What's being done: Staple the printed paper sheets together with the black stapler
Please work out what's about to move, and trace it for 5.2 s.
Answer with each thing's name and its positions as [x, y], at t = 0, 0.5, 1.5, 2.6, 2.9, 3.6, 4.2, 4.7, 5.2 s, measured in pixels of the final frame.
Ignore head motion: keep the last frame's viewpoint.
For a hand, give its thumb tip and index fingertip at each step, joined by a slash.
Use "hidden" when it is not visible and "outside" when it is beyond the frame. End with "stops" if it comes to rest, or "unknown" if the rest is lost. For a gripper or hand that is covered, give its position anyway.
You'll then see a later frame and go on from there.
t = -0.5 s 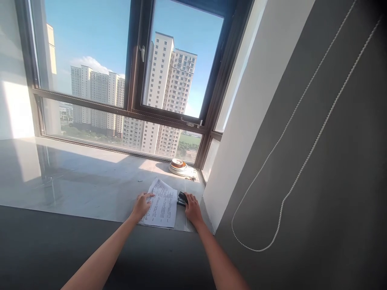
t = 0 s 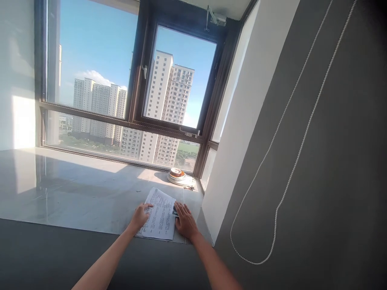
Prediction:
black stapler: [178, 211] [186, 213] [171, 209] [166, 214] [166, 211] [167, 213] [173, 211] stops
left hand: [148, 212]/[152, 207] [148, 213]/[152, 208] [150, 211]/[153, 212] [154, 201]/[158, 206] unknown
right hand: [179, 219]/[173, 203] [171, 217]/[168, 205] [176, 210]/[175, 205] [174, 210]/[171, 207] [173, 218]/[169, 210] [171, 220]/[163, 214] [178, 215]/[177, 210] [173, 214]/[174, 208] [178, 211]/[176, 208]

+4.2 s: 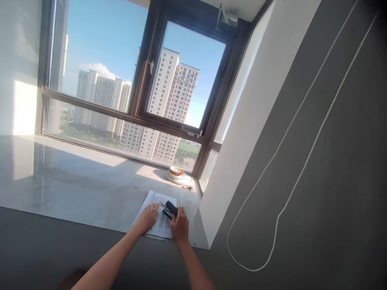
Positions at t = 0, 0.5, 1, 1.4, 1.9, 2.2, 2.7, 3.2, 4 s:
left hand: [156, 212]/[162, 204] [153, 202]/[158, 198] [162, 206]/[165, 203] [130, 204]/[132, 200] [141, 194]/[139, 190] [138, 198]/[139, 198] [136, 204]/[141, 202] [156, 204]/[161, 200] [159, 204]/[161, 209]
right hand: [175, 215]/[174, 209] [170, 213]/[171, 207] [176, 211]/[174, 207] [191, 207]/[188, 203] [189, 207]/[188, 199] [186, 209]/[185, 199] [165, 218]/[166, 203] [170, 217]/[169, 204] [172, 217]/[169, 205]

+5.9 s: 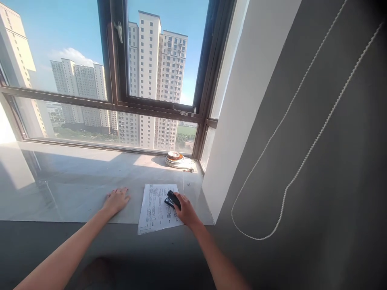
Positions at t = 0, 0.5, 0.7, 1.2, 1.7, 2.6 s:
black stapler: [173, 201] [194, 198] [187, 194] [186, 194] [176, 192] [152, 195]
printed paper sheets: [160, 208] [182, 208] [181, 208] [178, 207] [168, 203] [144, 207]
left hand: [131, 194]/[131, 190] [124, 196]/[125, 191] [123, 197]/[125, 192] [124, 196]/[125, 192] [124, 196]/[125, 192] [116, 192]/[120, 188]
right hand: [175, 205]/[173, 194] [194, 201]/[194, 191] [188, 194]/[187, 188] [187, 191]/[183, 184] [173, 189]/[169, 184] [156, 190]/[152, 187]

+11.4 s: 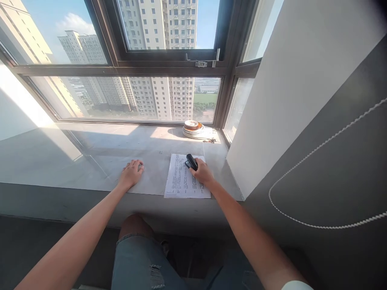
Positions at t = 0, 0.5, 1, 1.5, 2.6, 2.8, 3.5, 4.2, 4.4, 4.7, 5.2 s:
left hand: [142, 166]/[143, 166] [173, 160]/[177, 158] [178, 161]/[181, 161] [175, 158]/[177, 159] [175, 159]/[176, 156] [175, 158]/[176, 157] [183, 164]/[183, 167] [180, 159]/[183, 168] [180, 159]/[182, 168] [180, 159]/[182, 165] [158, 151]/[157, 150]
right hand: [190, 168]/[191, 161] [190, 167]/[190, 160] [201, 158]/[196, 161] [193, 166]/[192, 162] [192, 166]/[190, 160] [191, 167]/[190, 160] [186, 169]/[184, 162] [210, 150]/[209, 153] [214, 148]/[212, 150] [210, 155]/[209, 155] [211, 153]/[210, 154]

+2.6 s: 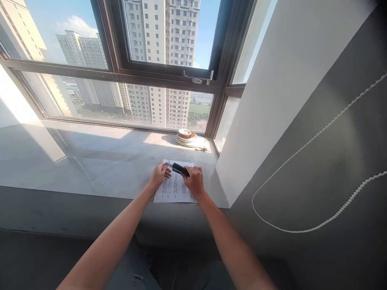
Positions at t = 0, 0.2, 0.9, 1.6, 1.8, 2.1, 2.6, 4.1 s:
left hand: [167, 165]/[168, 163] [168, 164]/[168, 163] [175, 170]/[175, 173] [173, 166]/[174, 175] [172, 166]/[174, 174] [172, 166]/[174, 172] [151, 157]/[150, 155] [167, 147]/[170, 149]
right hand: [183, 173]/[182, 167] [183, 174]/[182, 167] [177, 175]/[176, 168] [201, 159]/[201, 161] [205, 157]/[203, 158] [201, 164]/[201, 164] [202, 162]/[201, 163] [178, 165]/[177, 161]

